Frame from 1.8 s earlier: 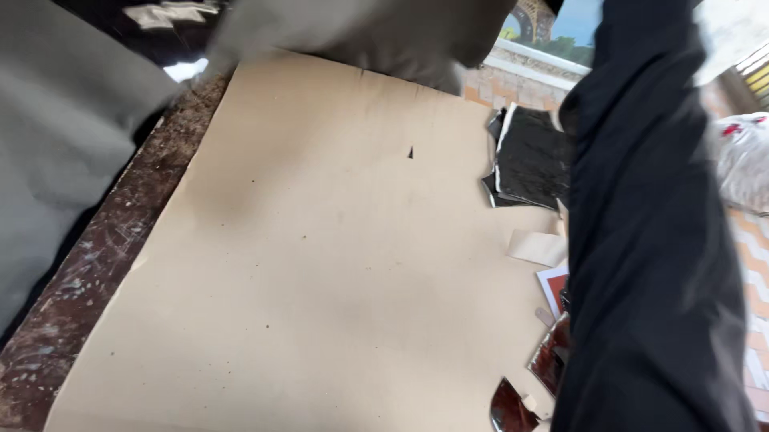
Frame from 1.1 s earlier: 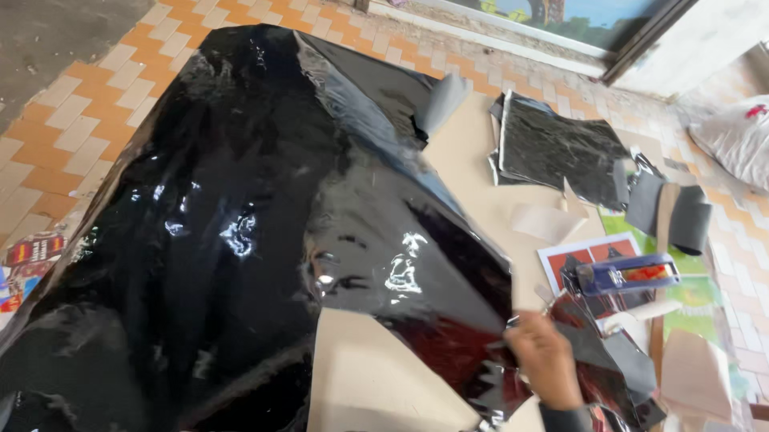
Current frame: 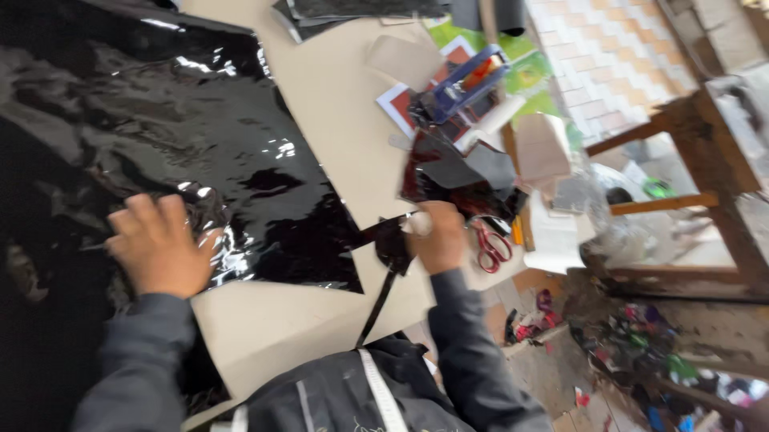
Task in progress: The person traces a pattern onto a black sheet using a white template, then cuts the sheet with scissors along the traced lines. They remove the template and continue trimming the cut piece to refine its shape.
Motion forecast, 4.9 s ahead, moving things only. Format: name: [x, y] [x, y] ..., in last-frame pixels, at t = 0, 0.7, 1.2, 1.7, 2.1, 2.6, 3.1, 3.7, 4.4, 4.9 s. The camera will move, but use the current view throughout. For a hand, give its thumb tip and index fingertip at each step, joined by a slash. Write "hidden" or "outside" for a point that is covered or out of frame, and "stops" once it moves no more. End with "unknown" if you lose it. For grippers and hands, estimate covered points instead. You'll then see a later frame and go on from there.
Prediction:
large glossy black sheet: [102, 168] [77, 247] stops
grey pattern template with glossy back: [442, 174] [422, 186] [288, 226] [292, 234] [295, 246] [304, 239] [303, 236] [300, 233] [306, 233] [313, 229]
left hand: [221, 232]/[168, 197] [298, 259]/[308, 250] [208, 226]/[222, 235] [213, 248]/[215, 247] [217, 275]/[216, 274] [227, 277]/[214, 278] [224, 285]/[213, 281] [228, 283]/[213, 283] [235, 285]/[216, 285] [246, 286]/[225, 284]
right hand: [414, 227]/[421, 209] [431, 196]/[433, 181] [346, 222]/[346, 210] [335, 229]/[337, 208] [336, 212]/[335, 189] [339, 192]/[348, 166] [334, 185]/[354, 162] [336, 204]/[347, 170] [352, 190]/[356, 176] [346, 203]/[346, 181]

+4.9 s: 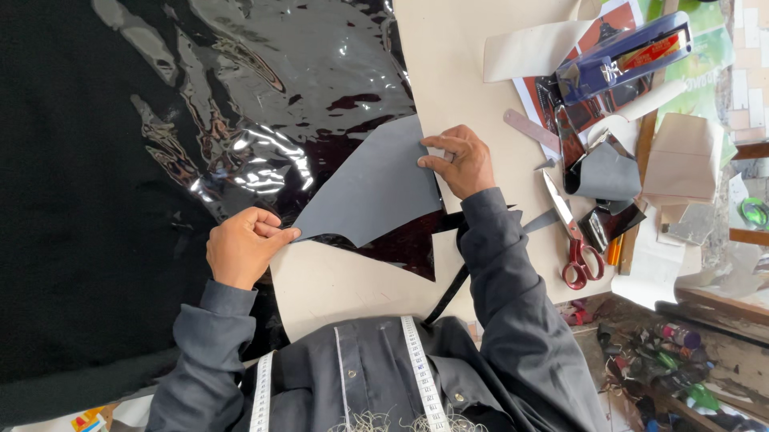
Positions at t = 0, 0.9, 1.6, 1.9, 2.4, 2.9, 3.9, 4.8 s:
grey pattern template with glossy back: [375, 186] [371, 189] [370, 190] [374, 190] [370, 193] [342, 193] stops
red-handled scissors: [573, 234] [573, 234] [573, 234] [573, 234] [573, 234] [544, 223] [510, 287] [435, 291]
left hand: [297, 234]/[276, 226] [292, 250]/[286, 232] [293, 251]/[288, 234] [297, 251]/[290, 234] [289, 260]/[286, 245] [275, 248]/[267, 222] [362, 200]/[356, 177] [368, 205]/[366, 172]
right hand: [418, 165]/[423, 140] [437, 209]/[438, 193] [431, 199]/[435, 200] [434, 200]/[440, 204] [430, 207]/[438, 208] [542, 231]/[554, 216] [505, 325]/[502, 329] [436, 313]/[446, 337]

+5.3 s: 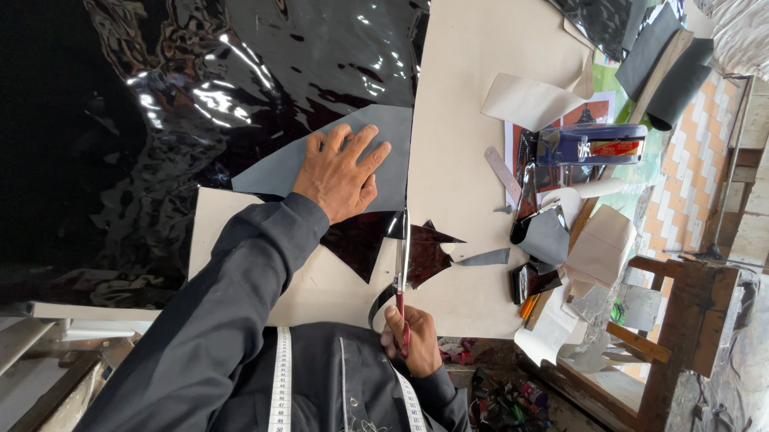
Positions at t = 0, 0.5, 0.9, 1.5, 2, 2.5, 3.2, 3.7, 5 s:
red-handled scissors: [401, 286] [403, 267] [406, 239] [403, 244] [404, 241] [406, 232] [411, 207] [411, 189] [476, 113]
right hand: [391, 304]/[387, 330] [392, 286]/[387, 311] [395, 258]/[394, 288] [391, 260]/[388, 291] [393, 258]/[389, 288] [393, 251]/[390, 283] [397, 221]/[399, 254] [398, 207]/[400, 243] [489, 133]/[518, 142]

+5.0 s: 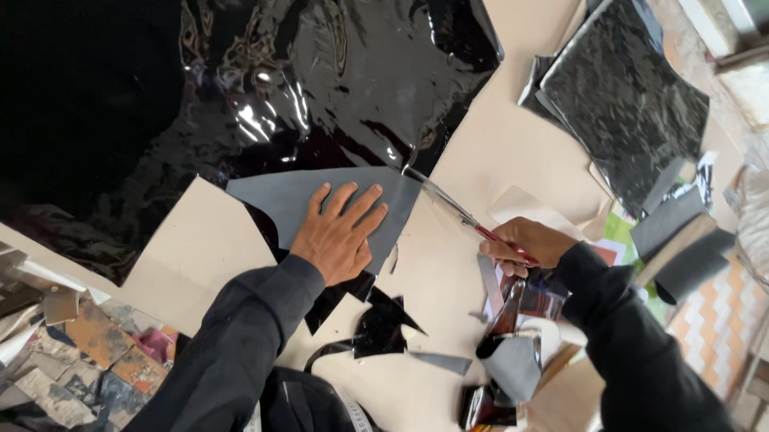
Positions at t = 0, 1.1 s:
red-handled scissors: [472, 222] [464, 207]
right hand: [479, 245]/[506, 265] [471, 235]/[503, 242]

